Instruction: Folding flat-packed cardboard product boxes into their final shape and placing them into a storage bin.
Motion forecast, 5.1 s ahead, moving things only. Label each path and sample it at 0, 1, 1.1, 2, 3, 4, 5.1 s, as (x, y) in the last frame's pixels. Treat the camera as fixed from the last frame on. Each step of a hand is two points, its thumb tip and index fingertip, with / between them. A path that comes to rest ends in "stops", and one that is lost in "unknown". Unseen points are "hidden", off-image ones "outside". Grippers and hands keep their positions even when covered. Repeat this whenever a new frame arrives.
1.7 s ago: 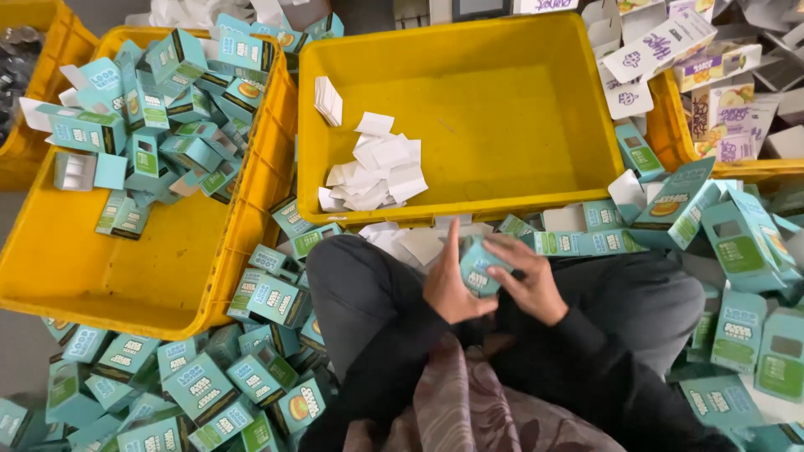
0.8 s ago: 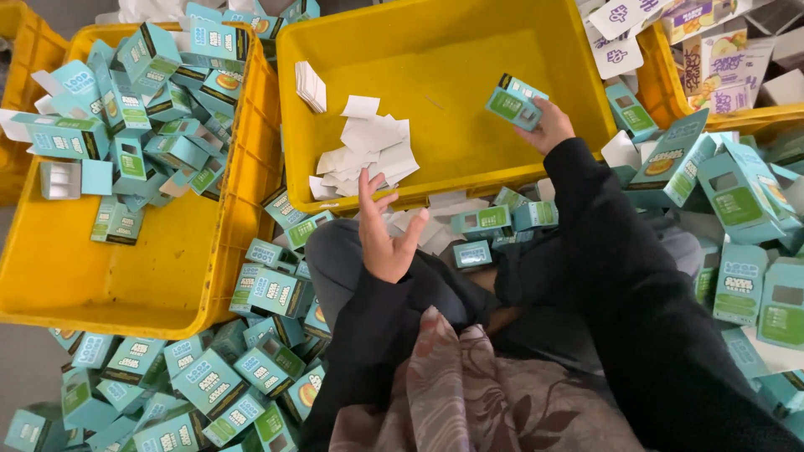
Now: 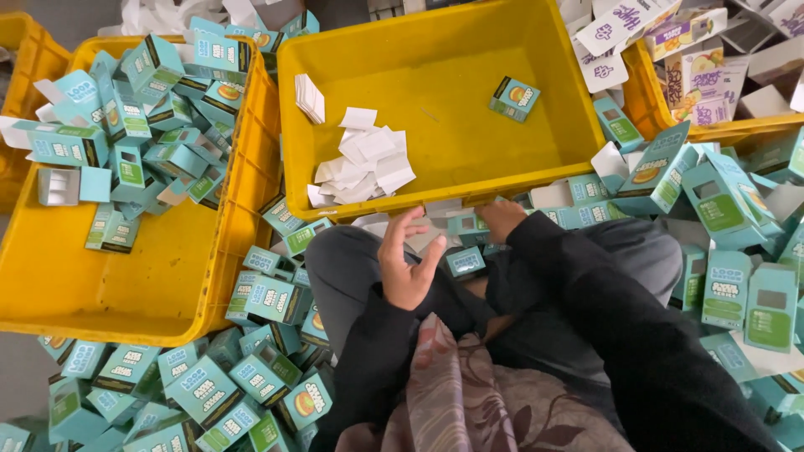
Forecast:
teal product box: (469, 226) (405, 190) (385, 184) (380, 204) (468, 249) (437, 217) (428, 217)
white cardboard insert: hidden hidden hidden hidden (494, 183) (479, 215) hidden
left hand: (444, 237)/(419, 206) (434, 232)/(369, 185) (414, 217)/(335, 179) (419, 238)/(375, 199) (476, 289)/(466, 230) (447, 228)/(442, 200) (438, 243)/(432, 208)
right hand: (496, 231)/(486, 218) (479, 216)/(484, 173) (451, 223)/(443, 204) (442, 221)/(443, 219) (483, 232)/(508, 159) (480, 226)/(459, 215) (469, 214)/(439, 216)

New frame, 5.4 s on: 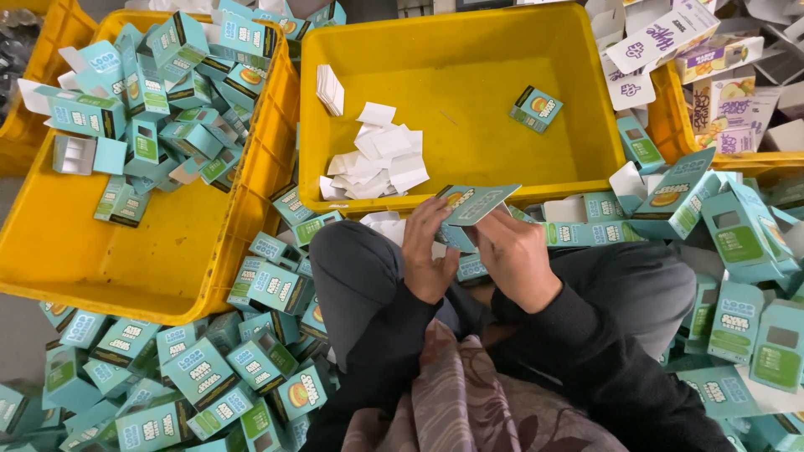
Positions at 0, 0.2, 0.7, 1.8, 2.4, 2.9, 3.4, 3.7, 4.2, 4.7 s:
teal product box: (464, 221) (462, 221) (459, 220) (473, 233) (486, 246) (486, 271) (478, 248) (472, 250) (473, 250) (465, 243)
white cardboard insert: hidden hidden (468, 220) hidden (486, 233) (485, 248) hidden hidden hidden hidden
left hand: (456, 242)/(450, 207) (457, 248)/(452, 206) (462, 230)/(443, 197) (477, 242)/(461, 213) (490, 285)/(433, 209) (486, 302)/(471, 253) (485, 271)/(442, 207) (502, 278)/(424, 198) (500, 281)/(431, 198) (493, 270)/(426, 196)
right hand: (484, 217)/(462, 231) (468, 219)/(474, 207) (494, 242)/(485, 226) (440, 271)/(468, 245) (500, 266)/(523, 195) (500, 271)/(496, 256) (500, 239)/(503, 232) (483, 254)/(491, 247) (480, 235)/(477, 221) (470, 247)/(463, 215)

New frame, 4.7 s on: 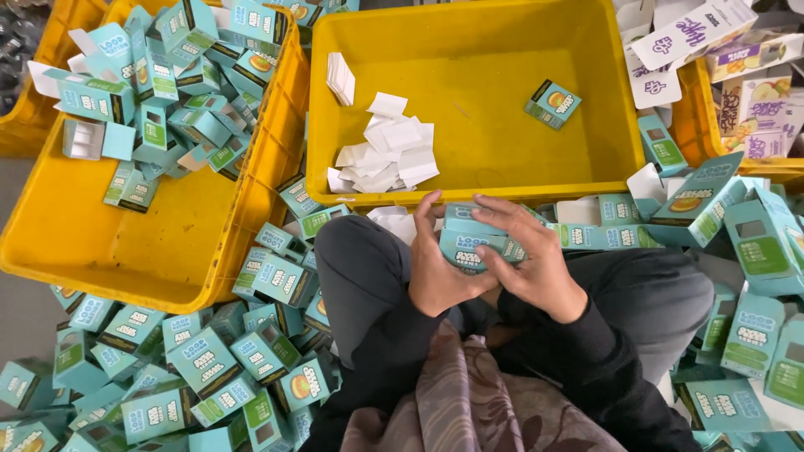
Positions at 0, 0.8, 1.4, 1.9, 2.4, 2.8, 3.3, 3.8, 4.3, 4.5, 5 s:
teal product box: (475, 239) (471, 236) (476, 238) (484, 252) (486, 253) (489, 253) (491, 258) (492, 251) (500, 213) (534, 144) (531, 143)
left hand: (504, 267)/(436, 190) (499, 268)/(433, 189) (502, 268)/(433, 189) (491, 247)/(474, 214) (494, 251)/(475, 220) (493, 252)/(477, 225) (490, 251)/(475, 205) (488, 242)/(470, 196) (451, 215)/(419, 177) (404, 204)/(375, 179) (413, 210)/(400, 189)
right hand: (480, 244)/(474, 210) (510, 236)/(479, 205) (484, 251)/(481, 220) (492, 243)/(490, 220) (492, 243)/(490, 223) (492, 245)/(489, 229) (500, 250)/(484, 228) (501, 239)/(504, 210) (512, 186)/(509, 167) (573, 113)/(584, 116) (502, 263)/(474, 245)

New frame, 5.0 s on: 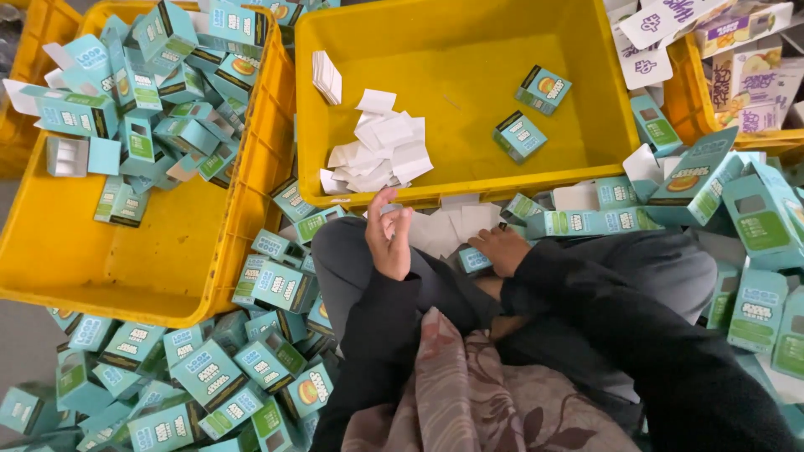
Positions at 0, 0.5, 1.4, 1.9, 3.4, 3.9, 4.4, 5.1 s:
teal product box: (474, 259) (474, 214) (435, 215) (210, 358) (243, 376) stops
teal product box: (554, 223) hidden hidden (551, 219) (413, 195) (427, 204) (449, 241) (458, 209)
white cardboard insert: hidden hidden hidden (477, 219) (477, 219) (471, 219) (502, 202) (537, 195)
left hand: (405, 210)/(391, 188) (489, 239)/(442, 189) (454, 238)/(412, 196) (239, 374)/(174, 356) (436, 222)/(419, 191) (424, 225)/(418, 194) (430, 255)/(442, 225) (464, 235)/(444, 201)
right hand: (499, 255)/(471, 239) (487, 245)/(491, 195) (500, 226)/(504, 179) (569, 240)/(557, 199) (484, 221)/(482, 211) (479, 240)/(484, 200) (500, 209)/(499, 201) (566, 189)/(552, 164)

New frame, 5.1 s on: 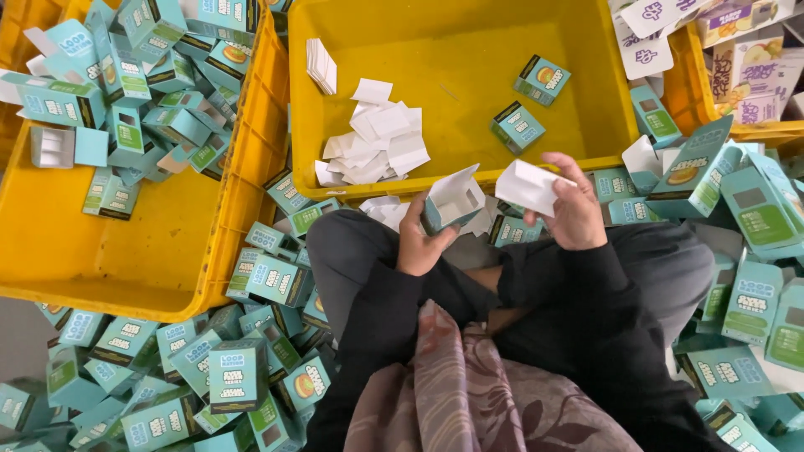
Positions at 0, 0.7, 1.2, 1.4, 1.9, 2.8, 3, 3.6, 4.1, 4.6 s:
teal product box: (451, 202) (447, 203) (456, 203) (464, 204) (465, 204) (471, 226) (475, 234) (467, 244) (470, 223) (471, 222)
white cardboard insert: (531, 187) (469, 207) (469, 206) hidden hidden (466, 200) (470, 211) hidden hidden hidden
left hand: (458, 228)/(437, 194) (449, 217)/(436, 188) (465, 224)/(446, 189) (475, 222)/(454, 190) (473, 221)/(452, 191) (479, 244)/(416, 179) (480, 254)/(436, 189) (465, 242)/(443, 200) (490, 253)/(422, 181) (489, 250)/(419, 181)
right hand: (560, 181)/(546, 155) (467, 202)/(470, 195) (473, 207)/(466, 195) (476, 208)/(483, 222) (470, 215)/(482, 227) (496, 233)/(507, 176) (495, 239)/(490, 193) (495, 244)/(494, 213) (484, 217)/(485, 205) (473, 214)/(468, 186)

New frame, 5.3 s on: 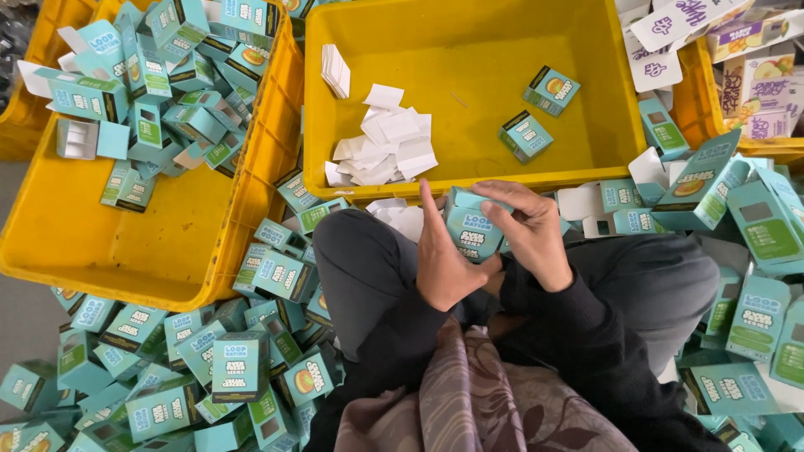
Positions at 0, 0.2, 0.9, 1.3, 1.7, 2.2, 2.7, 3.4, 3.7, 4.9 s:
teal product box: (476, 225) (474, 227) (470, 224) (466, 224) (480, 229) (475, 227) (534, 109) (577, 57) stops
teal product box: (546, 214) (546, 214) (546, 214) (546, 214) (546, 214) (546, 214) (546, 214) (529, 206) (520, 206) (430, 232)
left hand: (497, 252)/(420, 180) (496, 252)/(417, 179) (492, 250)/(414, 178) (488, 252)/(409, 179) (499, 256)/(426, 176) (498, 251)/(428, 178) (496, 374)/(497, 364) (519, 408)/(527, 405) (505, 410)/(504, 400) (421, 263)/(435, 219)
right hand: (485, 205)/(479, 188) (483, 208)/(473, 192) (496, 206)/(479, 191) (492, 211)/(475, 191) (477, 221)/(476, 195) (478, 226)/(468, 203) (572, 137)/(581, 136) (534, 201)/(538, 193) (525, 214)/(520, 189) (479, 252)/(476, 246)

